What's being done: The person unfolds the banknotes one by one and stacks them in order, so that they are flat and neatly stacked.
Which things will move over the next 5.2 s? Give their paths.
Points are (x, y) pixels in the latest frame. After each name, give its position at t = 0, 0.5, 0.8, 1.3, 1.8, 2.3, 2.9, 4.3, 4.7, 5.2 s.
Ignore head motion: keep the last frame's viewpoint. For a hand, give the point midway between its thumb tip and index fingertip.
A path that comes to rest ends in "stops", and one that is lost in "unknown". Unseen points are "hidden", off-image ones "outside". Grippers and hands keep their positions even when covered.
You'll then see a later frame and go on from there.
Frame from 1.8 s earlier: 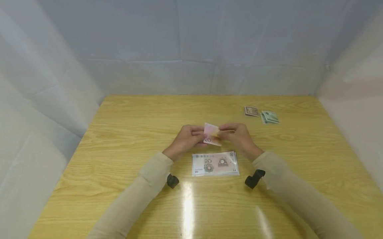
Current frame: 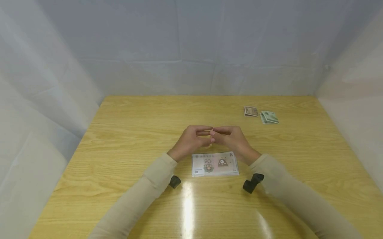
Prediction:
pinkish 20-yuan banknote: (212, 135) (212, 136) (212, 136) (211, 138) (213, 142) (214, 149) (215, 157) (215, 164) stops
left hand: (209, 134) (209, 134) (207, 134) (202, 135) (195, 139) (191, 145) (191, 155) (189, 164) (188, 164) (188, 160)
right hand: (206, 131) (206, 131) (207, 132) (212, 134) (220, 137) (225, 143) (226, 151) (226, 156) (226, 156) (230, 151)

